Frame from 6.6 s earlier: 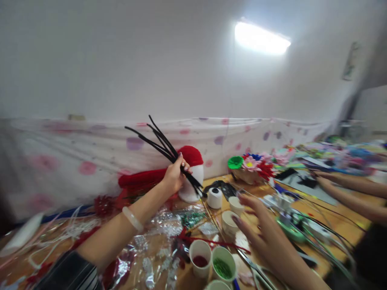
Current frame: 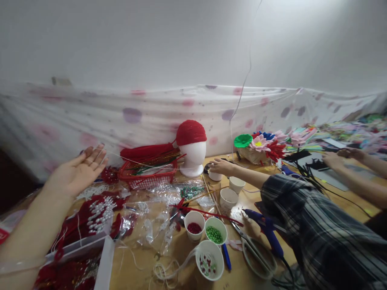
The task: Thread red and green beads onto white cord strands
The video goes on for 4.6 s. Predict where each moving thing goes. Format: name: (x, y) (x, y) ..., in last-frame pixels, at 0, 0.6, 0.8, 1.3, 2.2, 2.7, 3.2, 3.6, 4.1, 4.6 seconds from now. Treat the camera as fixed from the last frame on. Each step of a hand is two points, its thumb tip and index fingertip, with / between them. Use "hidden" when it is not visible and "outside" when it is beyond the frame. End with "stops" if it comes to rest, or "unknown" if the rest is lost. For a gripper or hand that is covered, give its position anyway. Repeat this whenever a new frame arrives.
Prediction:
scissors with pale green handles: (251, 246) (251, 246) (247, 245) (266, 248) (225, 170) (221, 168) (249, 178) (263, 268) (246, 245) (248, 251)
length of thin white thread: (142, 164) (144, 179) (143, 180) (144, 184) (139, 180) (135, 182) (114, 201) (126, 209) (139, 210) (148, 236)
left hand: (87, 157)/(90, 149) (95, 155)/(93, 154) (94, 153)/(90, 156) (96, 159)/(94, 162) (87, 159)/(89, 160) (90, 159)/(93, 163) (89, 159)/(89, 161) (112, 163)/(113, 166) (125, 163)/(134, 169) (147, 190)/(157, 223)
right hand: (212, 176)/(207, 171) (259, 241)/(256, 239) (249, 254)/(251, 248) (271, 260)/(281, 263) (218, 175)/(215, 176) (214, 170)/(211, 172) (247, 185)/(260, 186) (268, 272)/(279, 285) (249, 247)/(250, 248) outside

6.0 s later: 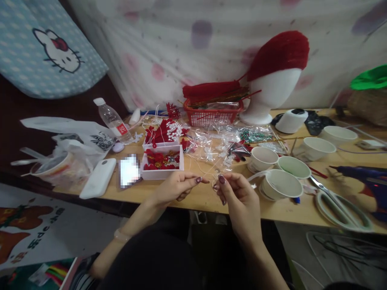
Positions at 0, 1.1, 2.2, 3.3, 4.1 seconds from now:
length of thin white thread: (210, 176) (193, 185) stops
left hand: (204, 180)/(209, 183) (140, 181)/(116, 176) (133, 191)/(127, 181) (131, 193)/(119, 184) (135, 188)/(118, 177)
right hand: (220, 179)/(219, 180) (207, 183)/(207, 187) (207, 188)/(207, 189) stops

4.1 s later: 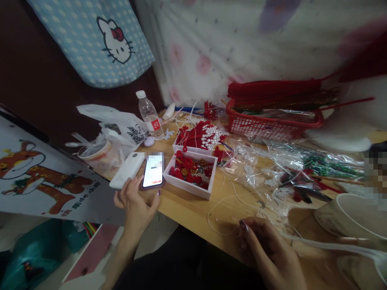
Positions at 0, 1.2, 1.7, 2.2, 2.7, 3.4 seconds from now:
length of thin white thread: (221, 216) (221, 216) (221, 216) (233, 213) (234, 215) (226, 216)
left hand: (156, 191)/(142, 176) (152, 193)/(143, 181) (152, 200)/(142, 187) (253, 252)/(242, 239) (211, 221)/(217, 223) (158, 185)/(141, 172)
right hand: (242, 227)/(239, 226) (243, 228)/(239, 227) (243, 229)/(240, 224) (253, 242)/(250, 233) (254, 234)/(248, 229) (254, 233)/(246, 230)

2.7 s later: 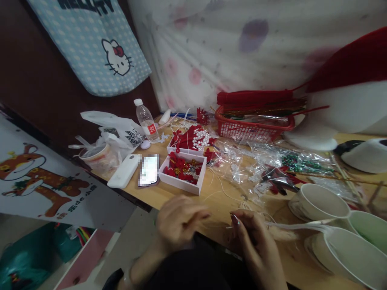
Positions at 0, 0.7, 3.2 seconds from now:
length of thin white thread: (219, 205) (212, 207) (211, 210)
dark smartphone with lit screen: (149, 170) (149, 170) (149, 184)
left hand: (196, 207)/(201, 208) (153, 183)/(138, 171) (141, 202)/(140, 188)

